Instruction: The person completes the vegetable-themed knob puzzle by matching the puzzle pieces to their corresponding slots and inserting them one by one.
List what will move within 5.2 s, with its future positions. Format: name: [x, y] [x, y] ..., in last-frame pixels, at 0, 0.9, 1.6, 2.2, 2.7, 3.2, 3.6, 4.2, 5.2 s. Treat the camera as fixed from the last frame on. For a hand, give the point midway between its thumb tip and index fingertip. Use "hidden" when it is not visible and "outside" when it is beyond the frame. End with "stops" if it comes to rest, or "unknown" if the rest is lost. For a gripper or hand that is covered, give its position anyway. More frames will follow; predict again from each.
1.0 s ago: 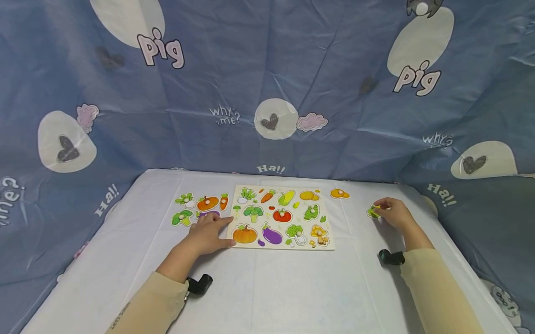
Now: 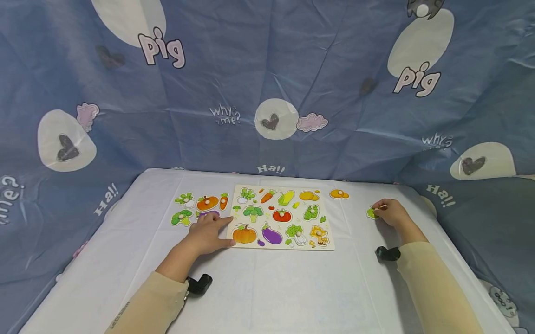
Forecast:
yellow corn puzzle piece: [375, 212] [370, 213] [358, 204] [340, 198] [319, 197] [302, 198] [290, 199] [285, 200] [284, 199]
right hand: [369, 211] [364, 210] [349, 201] [333, 196] [313, 194] [295, 195] [285, 196] [279, 197] [278, 198]

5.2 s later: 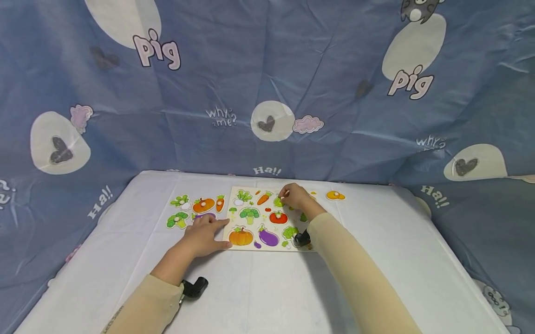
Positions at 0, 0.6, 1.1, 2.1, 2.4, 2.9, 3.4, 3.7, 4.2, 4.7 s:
right hand: [274, 200] [277, 197] [284, 196] [318, 194] [325, 192] [331, 193] [330, 194] [328, 196] stops

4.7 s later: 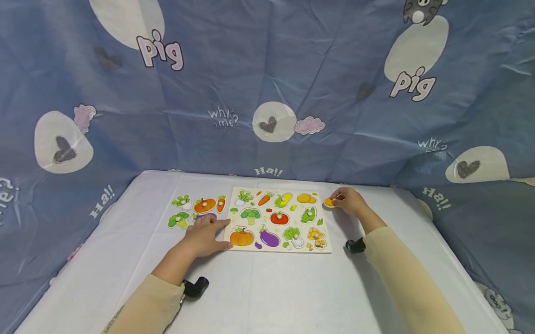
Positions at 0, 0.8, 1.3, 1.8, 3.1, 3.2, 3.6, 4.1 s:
orange-yellow potato puzzle piece: [332, 201] [315, 197] [305, 197] stops
right hand: [326, 200] [310, 196] [301, 195] [299, 196] [300, 196] [301, 195] [306, 197] [313, 202]

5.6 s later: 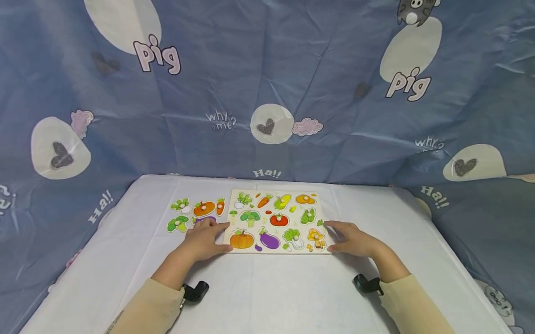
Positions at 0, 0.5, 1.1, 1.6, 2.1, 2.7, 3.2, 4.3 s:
left hand: [225, 236] [225, 237] [225, 236] [224, 235] [210, 226] [200, 222] [200, 224] [209, 222]

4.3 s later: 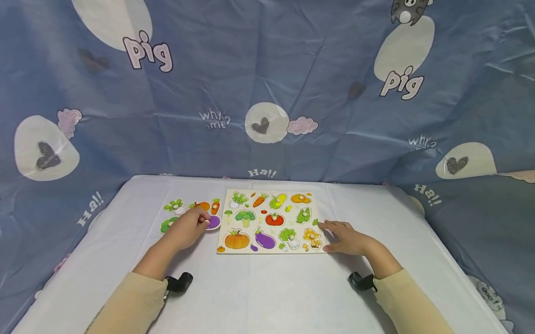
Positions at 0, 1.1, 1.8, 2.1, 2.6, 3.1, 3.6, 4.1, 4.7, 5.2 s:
purple eggplant puzzle piece: [211, 222] [250, 232] [262, 239] stops
left hand: [203, 222] [242, 232] [255, 239] [258, 239] [258, 240] [258, 239] [244, 229] [223, 214] [213, 206] [212, 207]

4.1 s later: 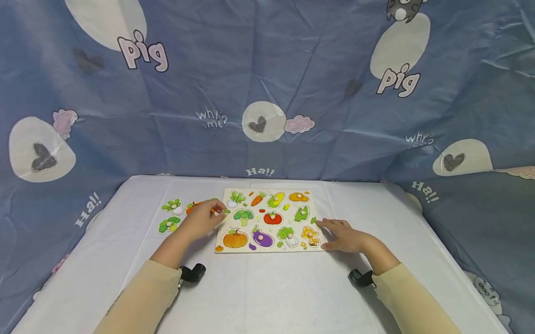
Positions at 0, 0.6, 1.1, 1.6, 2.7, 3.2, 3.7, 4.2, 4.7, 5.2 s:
orange carrot puzzle piece: [212, 210] [212, 210] [214, 205] [215, 206] [228, 205] [244, 201] [256, 200] stops
left hand: [221, 213] [211, 206] [210, 207] [209, 207] [223, 204] [239, 201] [249, 199] [253, 201] stops

